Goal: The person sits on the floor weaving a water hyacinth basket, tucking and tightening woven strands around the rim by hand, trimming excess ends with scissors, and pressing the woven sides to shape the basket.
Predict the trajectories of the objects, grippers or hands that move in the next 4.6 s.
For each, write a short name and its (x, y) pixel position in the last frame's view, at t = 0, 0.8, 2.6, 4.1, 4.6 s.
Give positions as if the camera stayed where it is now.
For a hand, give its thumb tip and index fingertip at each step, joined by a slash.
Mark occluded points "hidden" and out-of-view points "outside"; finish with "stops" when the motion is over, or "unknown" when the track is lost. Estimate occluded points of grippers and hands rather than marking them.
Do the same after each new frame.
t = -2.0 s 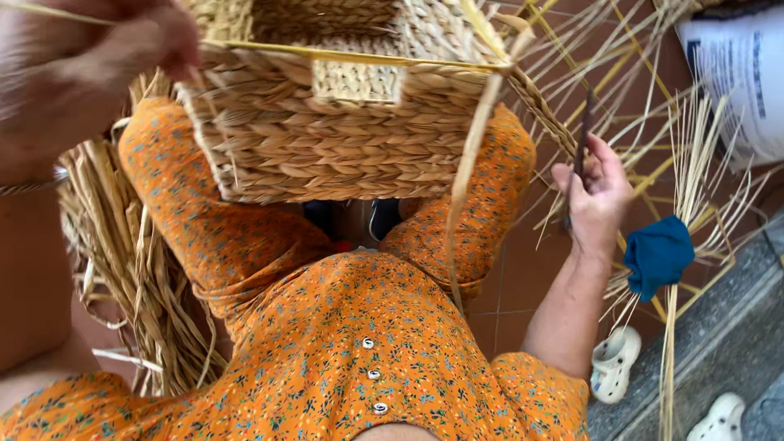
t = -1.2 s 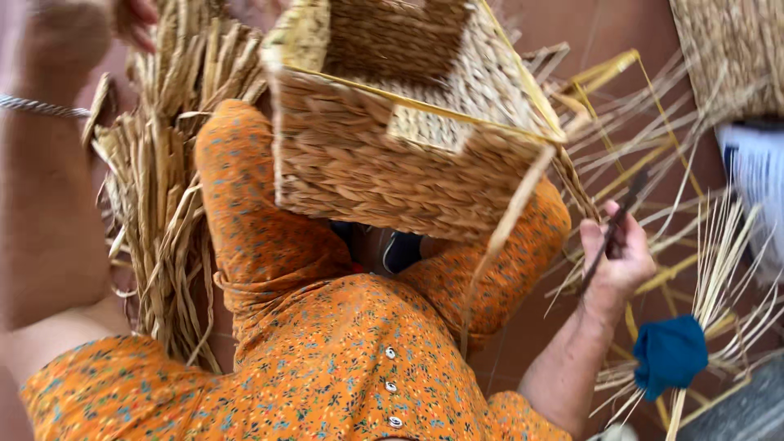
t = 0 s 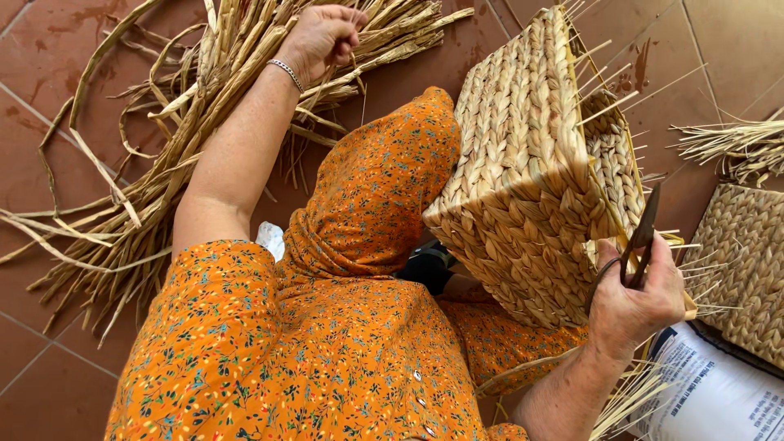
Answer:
woven water hyacinth basket: (539, 184) (525, 163) (507, 231) (494, 191) (493, 185)
dark metal scissors: (641, 241) (654, 272) (574, 276) (526, 291) (532, 290)
left hand: (359, 28)/(370, 19) (311, 73)/(323, 72) (466, 148)/(462, 140) (465, 180)/(471, 129) (465, 180)/(471, 126)
right hand: (608, 252)/(644, 244) (635, 268)/(659, 263) (598, 264)/(614, 264) (525, 290)/(513, 275) (541, 292)/(520, 265)

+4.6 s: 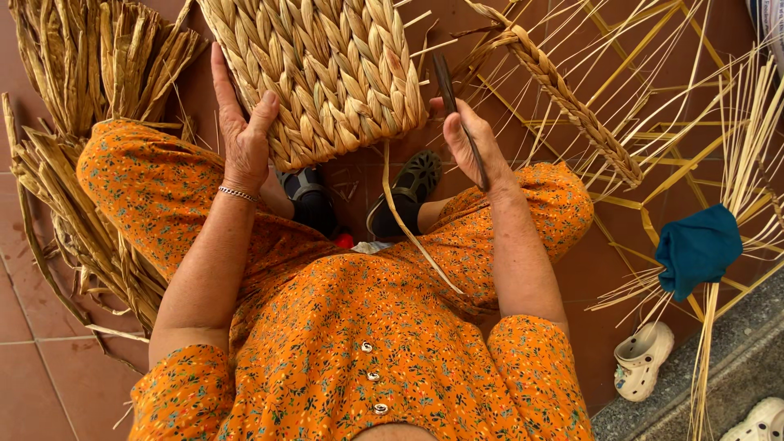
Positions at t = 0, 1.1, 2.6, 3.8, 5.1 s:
woven water hyacinth basket: (318, 67) (322, 52) (321, 44) (311, 11) outside
dark metal scissors: (457, 116) (449, 72) (443, 35) outside outside
left hand: (273, 96)/(215, 48) (279, 93)/(221, 43) (283, 94)/(224, 38) (282, 95)/(224, 36) (288, 97)/(231, 38)
right hand: (449, 111)/(436, 103) (437, 61)/(436, 62) (428, 28)/(429, 37) outside/(416, 15) outside

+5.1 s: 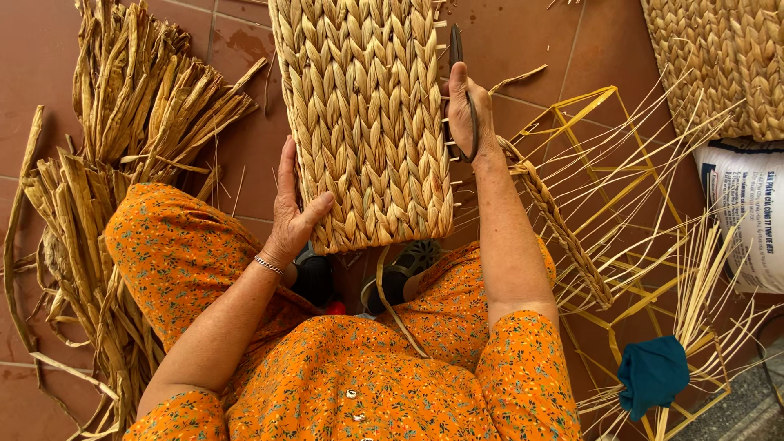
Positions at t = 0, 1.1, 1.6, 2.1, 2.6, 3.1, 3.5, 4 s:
woven water hyacinth basket: (365, 116) (361, 88) (360, 81) (360, 79) (361, 77) (360, 74) (359, 69) (362, 78)
dark metal scissors: (462, 91) (452, 33) (464, 21) (456, 9) (455, 6) (465, 4) outside outside
left hand: (327, 196)/(291, 140) (332, 196)/(294, 137) (334, 195)/(294, 137) (334, 195)/(294, 137) (334, 195)/(295, 137) (334, 196)/(295, 137) (334, 193)/(293, 135) (313, 174)/(284, 130)
right hand: (458, 70)/(444, 97) (447, 4)/(444, 51) outside/(446, 11) outside outside/(446, 22) outside outside outside

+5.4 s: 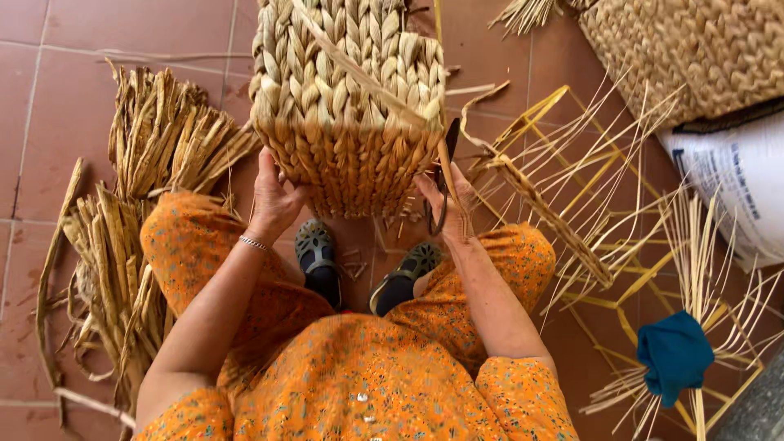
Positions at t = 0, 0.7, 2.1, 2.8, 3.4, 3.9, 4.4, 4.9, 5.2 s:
woven water hyacinth basket: (349, 104) (361, 136) (361, 136) (346, 100) (352, 191) (352, 223) stops
dark metal scissors: (442, 174) (484, 218) (465, 190) (482, 145) (473, 181) (473, 198) (492, 207) (470, 247) (454, 226)
left hand: (315, 183)/(286, 140) (289, 193)/(273, 159) (366, 176)/(363, 134) (306, 67)/(255, 5) (309, 207)/(251, 127) (312, 242)/(249, 164) (312, 244)/(253, 167) (311, 239)/(252, 164) (307, 239)/(249, 165)
right hand: (424, 175)/(427, 157) (501, 212)/(459, 198) (463, 184)/(445, 176) (481, 128)/(460, 130) (473, 175)/(452, 159) (469, 190)/(454, 194) (495, 203)/(466, 195) (454, 231)/(460, 214) (447, 214)/(460, 206)

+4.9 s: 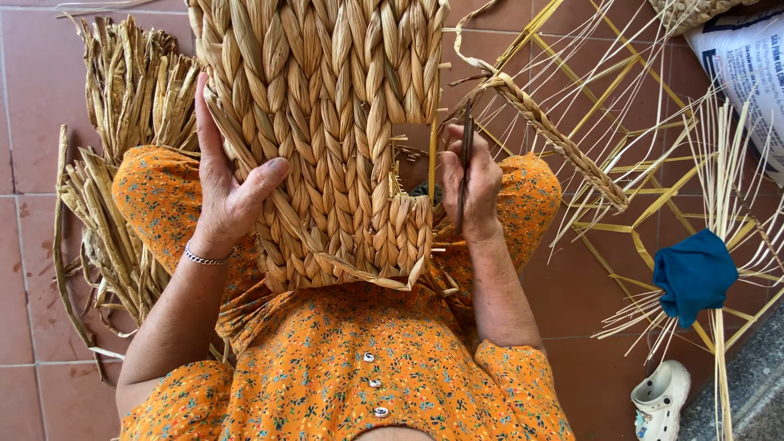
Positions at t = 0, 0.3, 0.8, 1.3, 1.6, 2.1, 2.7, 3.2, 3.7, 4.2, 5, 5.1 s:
woven water hyacinth basket: (328, 137) (322, 137) (323, 143) (331, 153) (334, 151) (315, 91) (329, 101) (340, 136) stops
dark metal scissors: (464, 165) (445, 143) (437, 141) (460, 123) (459, 121) (437, 92) (444, 225) (439, 209) (436, 198) (441, 199) (437, 178) (437, 176)
left hand: (282, 164)/(204, 83) (278, 165)/(201, 86) (276, 162)/(203, 84) (276, 145)/(202, 68) (257, 122)/(194, 48) (242, 56)/(204, 4) (305, 156)/(247, 99) (323, 202)/(270, 138) stops
right hand: (445, 148)/(452, 129) (436, 129)/(450, 119) (420, 122)/(434, 120) (426, 130)/(431, 119) (425, 124)/(429, 112) (410, 73)/(419, 61) (419, 200)/(428, 189) (436, 199)/(419, 205) (432, 188)/(419, 202) (427, 187)/(431, 189) (431, 165)/(428, 184) (429, 165)/(429, 182)

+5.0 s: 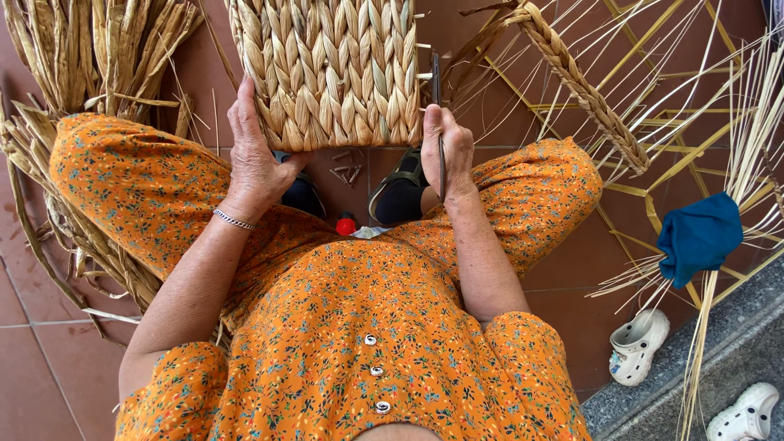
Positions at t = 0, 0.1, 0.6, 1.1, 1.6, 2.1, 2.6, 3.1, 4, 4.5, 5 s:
woven water hyacinth basket: (327, 71) (327, 71) (330, 62) (331, 58) (333, 51) (331, 48) (327, 40) (323, 34) stops
dark metal scissors: (439, 123) (438, 120) (446, 92) (442, 49) (440, 41) (443, 38) (448, 36) (447, 30) (443, 54) (441, 55) (449, 49)
right hand: (433, 108)/(428, 128) (431, 108)/(429, 126) (437, 74)/(432, 95) (433, 22)/(423, 53) (431, 24)/(430, 62) (437, 18)/(423, 36) (437, 8)/(434, 45) (423, 12)/(443, 47) (429, 35)/(435, 69) (438, 30)/(420, 53) (457, 18)/(428, 47)

